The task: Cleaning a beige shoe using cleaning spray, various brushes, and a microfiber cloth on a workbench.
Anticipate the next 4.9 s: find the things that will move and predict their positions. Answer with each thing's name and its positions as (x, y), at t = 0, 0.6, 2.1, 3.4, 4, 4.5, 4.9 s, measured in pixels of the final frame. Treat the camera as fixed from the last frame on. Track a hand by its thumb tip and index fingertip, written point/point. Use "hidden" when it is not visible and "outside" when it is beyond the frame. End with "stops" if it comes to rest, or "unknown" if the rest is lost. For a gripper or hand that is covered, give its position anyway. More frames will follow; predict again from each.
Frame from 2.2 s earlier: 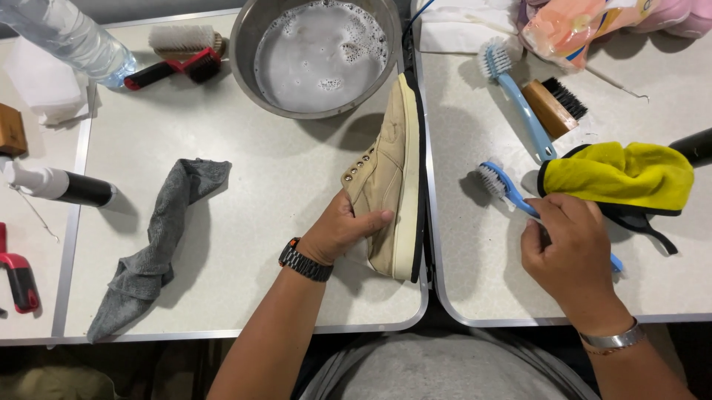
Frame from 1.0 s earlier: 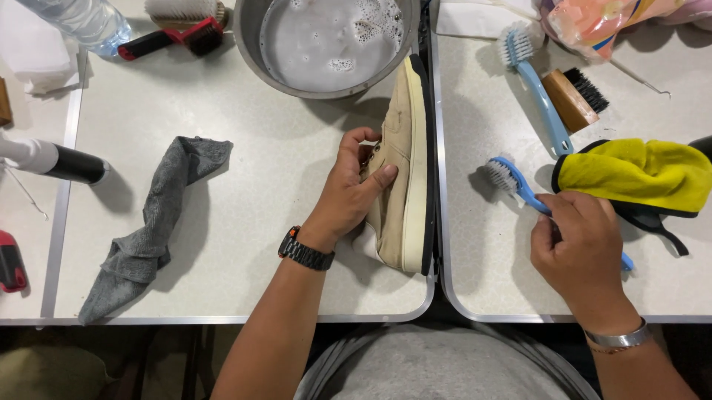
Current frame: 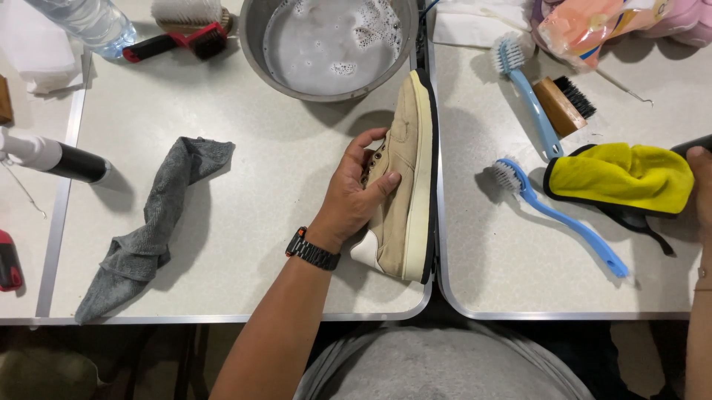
blue curved long-handled brush: (560, 218) (560, 218) (560, 218) (560, 218) (560, 218) (549, 217) (533, 141)
black and white foam pump bottle: (692, 147) (602, 185) (456, 134) (550, 215) (667, 101) (645, 107) (645, 107)
right hand: (681, 149)/(662, 162) (590, 204)/(616, 111) (462, 164)/(431, 113) (534, 244)/(558, 143) (647, 115)/outside (546, 224)/(542, 210) (523, 158)/(511, 120)

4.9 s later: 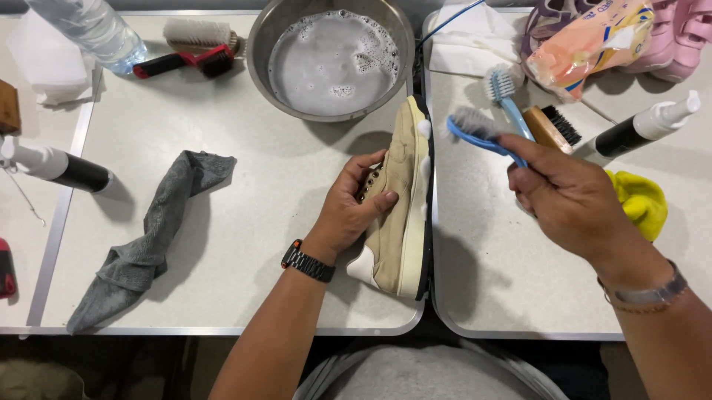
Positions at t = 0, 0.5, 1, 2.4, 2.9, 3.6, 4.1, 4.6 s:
beige sneaker: (400, 202) (400, 203) (399, 200) (401, 198) (399, 198) (401, 197) (425, 180) (425, 178)
blue curved long-handled brush: (523, 161) (461, 118) (468, 155) (475, 238) (469, 274) (484, 253) (515, 211) (513, 200)
left hand: (393, 197)/(384, 158) (392, 196)/(386, 157) (393, 194)/(384, 156) (394, 195)/(384, 157) (393, 194)/(384, 156) (397, 194)/(386, 158) (416, 169)/(402, 136) (419, 171)/(406, 125)
right hand: (514, 176)/(502, 141) (488, 138)/(451, 108) (491, 178)/(460, 145) (499, 259)/(458, 226) (493, 291)/(449, 256) (476, 274)/(465, 242) (490, 215)/(481, 201) (484, 204)/(484, 205)

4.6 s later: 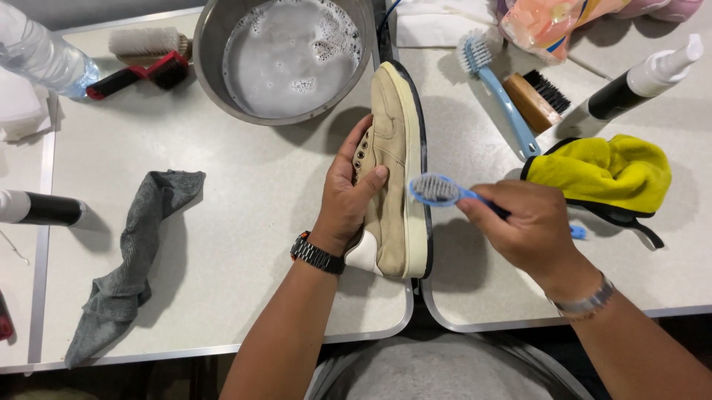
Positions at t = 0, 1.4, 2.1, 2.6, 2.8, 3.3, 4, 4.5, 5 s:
blue curved long-handled brush: (481, 201) (447, 73) (489, 260) (483, 226) (489, 237) (480, 181) (476, 177) (487, 181) (449, 68)
right hand: (459, 199)/(461, 200) (426, 58)/(445, 97) (471, 256)/(465, 253) (463, 227)/(462, 225) (468, 234)/(466, 236) (457, 179)/(462, 177) (456, 168)/(461, 169) (465, 175)/(467, 173) (428, 57)/(446, 90)

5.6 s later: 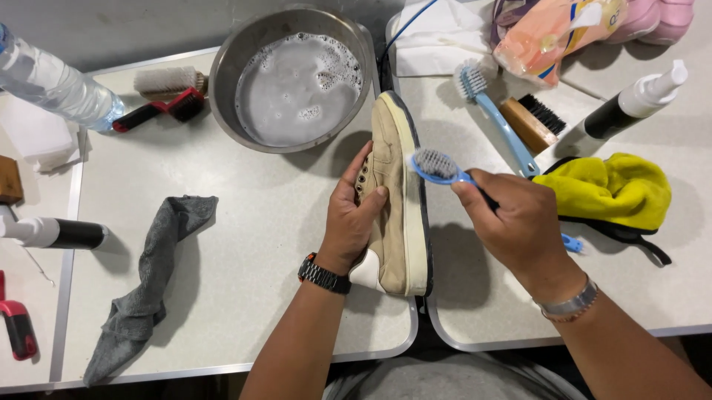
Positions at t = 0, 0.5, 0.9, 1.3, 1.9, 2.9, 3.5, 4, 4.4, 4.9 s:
blue curved long-handled brush: (479, 188) (488, 264) (477, 282) (474, 272) (490, 276) (474, 187) (435, 97) (480, 169) (497, 281) (497, 258)
right hand: (456, 181)/(462, 188) (474, 262)/(473, 267) (466, 273)/(463, 272) (455, 264)/(456, 262) (460, 268)/(460, 261) (450, 181)/(452, 183) (416, 84)/(433, 113) (451, 154)/(464, 187) (467, 272)/(465, 270) (465, 248)/(466, 243)

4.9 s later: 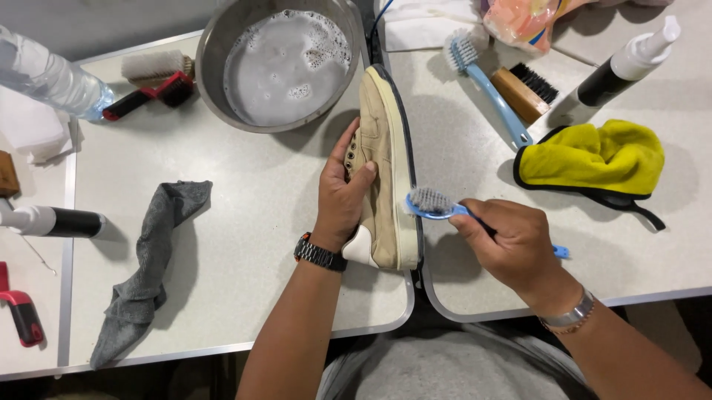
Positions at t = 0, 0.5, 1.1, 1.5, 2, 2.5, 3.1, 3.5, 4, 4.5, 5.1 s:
blue curved long-handled brush: (475, 217) (452, 209) (425, 118) (408, 60) (418, 156) (563, 215) (693, 292) stops
yellow microfiber cloth with black trim: (591, 159) (591, 159) (591, 159) (591, 159) (591, 159) (591, 159) (588, 143) (411, 8) (367, 56) (394, 180) (412, 253)
right hand: (455, 221)/(457, 217) (451, 219)/(451, 216) (433, 121)/(438, 130) (410, 62)/(425, 93) (437, 166)/(449, 183) (519, 222)/(514, 204) (630, 154)/(620, 120) (467, 30)/outside (368, 89)/(365, 89) (400, 207)/(387, 205) (409, 281)/(397, 273)

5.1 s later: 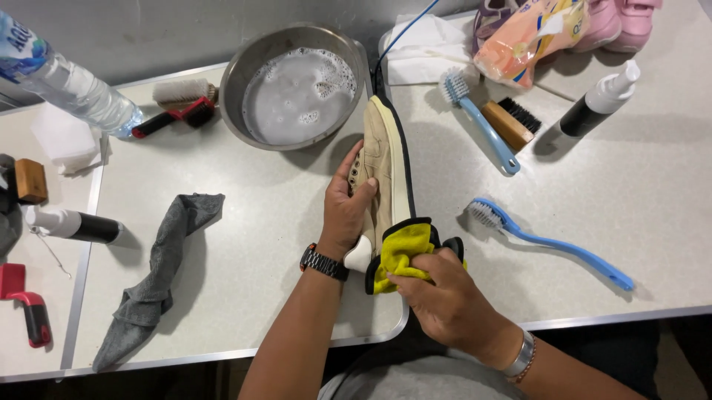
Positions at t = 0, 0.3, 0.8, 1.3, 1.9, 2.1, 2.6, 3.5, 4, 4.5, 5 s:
yellow microfiber cloth with black trim: (405, 253) (400, 211) (382, 106) (417, 228) (618, 158) (591, 180) stops
right hand: (404, 288)/(393, 279) (403, 235)/(392, 229) (391, 110)/(390, 85) (416, 250)/(399, 222) (594, 200)/(612, 166) (581, 237)/(591, 207) (454, 291)/(448, 278) (446, 281)/(432, 270) (446, 283)/(434, 276) (445, 284)/(433, 277) (479, 249)/(495, 179)

